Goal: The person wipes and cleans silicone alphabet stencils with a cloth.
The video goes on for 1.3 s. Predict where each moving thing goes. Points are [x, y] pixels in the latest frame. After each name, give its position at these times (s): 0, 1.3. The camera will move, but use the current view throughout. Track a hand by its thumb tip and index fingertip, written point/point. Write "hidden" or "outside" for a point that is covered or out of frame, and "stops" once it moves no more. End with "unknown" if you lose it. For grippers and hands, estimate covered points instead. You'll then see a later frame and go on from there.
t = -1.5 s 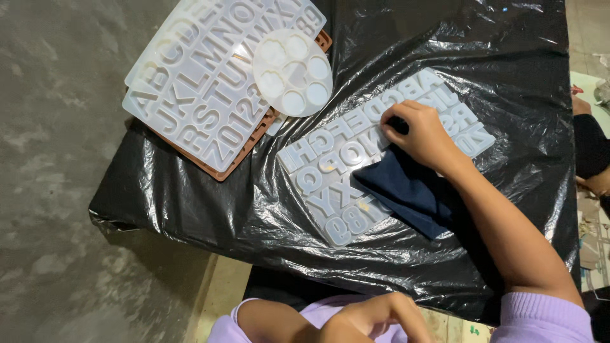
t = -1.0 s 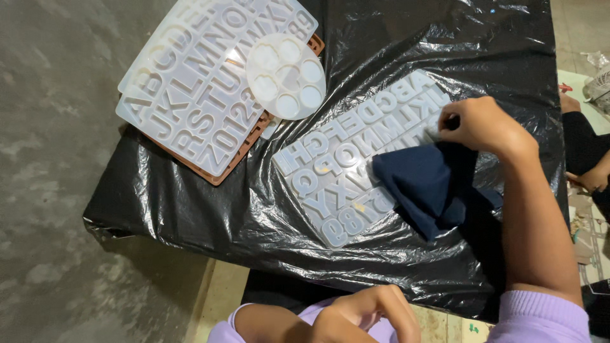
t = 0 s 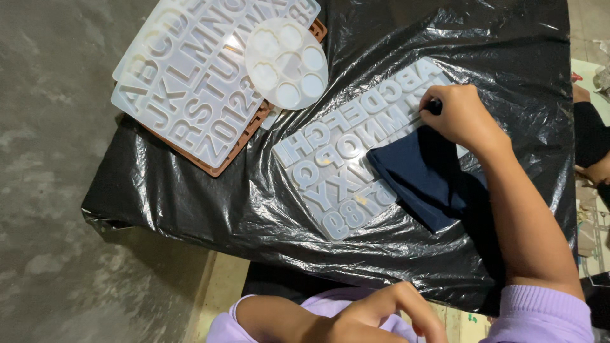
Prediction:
left hand: outside outside/[418, 336]

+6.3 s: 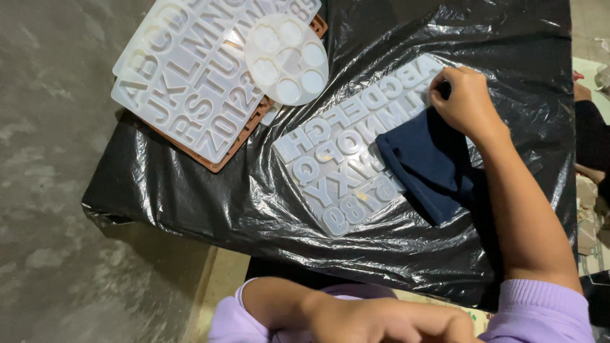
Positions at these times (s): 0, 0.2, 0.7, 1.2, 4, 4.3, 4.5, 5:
dark blue cloth: [429, 160] [431, 161] [441, 158] [441, 155] hidden [573, 235] [493, 182] [490, 190]
left hand: outside outside [397, 334]/outside unknown
right hand: [437, 93]/[434, 91] [439, 92]/[437, 90] [448, 87]/[446, 84] [448, 85]/[444, 82] unknown

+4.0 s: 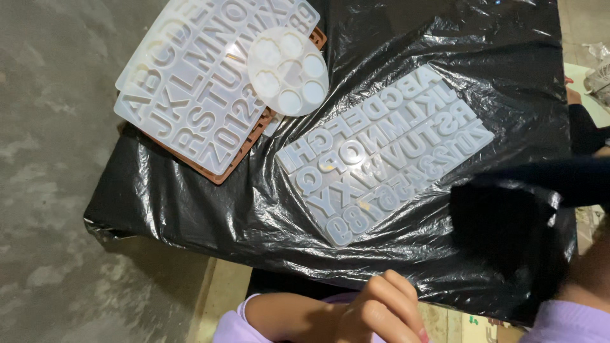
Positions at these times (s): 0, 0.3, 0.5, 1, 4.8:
dark blue cloth: hidden [573, 241] [492, 189] [489, 197] [483, 203]
left hand: outside outside outside outside/[437, 339] unknown

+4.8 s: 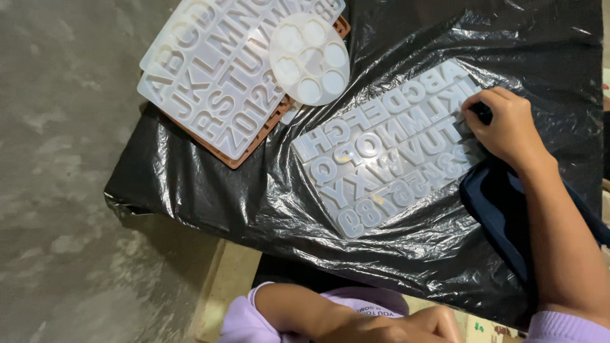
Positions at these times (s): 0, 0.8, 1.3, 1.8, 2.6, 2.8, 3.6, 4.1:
dark blue cloth: [502, 205] [503, 204] [502, 205] [505, 206] [514, 207] [515, 208] [511, 208] [494, 213]
right hand: [471, 112]/[465, 109] [468, 114]/[464, 110] [474, 107]/[469, 105] [475, 111]/[472, 108] [485, 125]/[480, 125] [488, 125]/[486, 120] [484, 123]/[480, 120] [443, 127]/[444, 122]

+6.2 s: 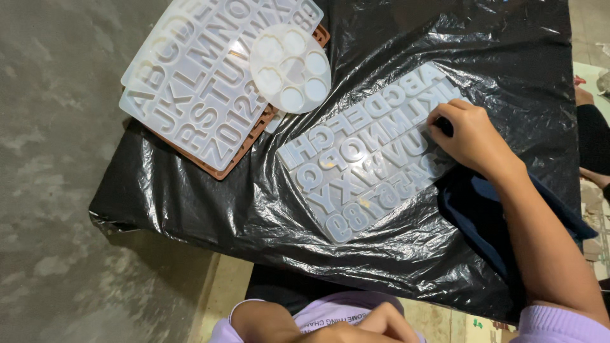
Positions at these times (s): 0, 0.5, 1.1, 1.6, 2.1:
dark blue cloth: [484, 208] [479, 212] [478, 213] [471, 216] [471, 217]
right hand: [434, 130]/[432, 126] [428, 142]/[422, 139] [425, 148]/[424, 138] [408, 141]/[407, 133] [409, 142]/[407, 139]

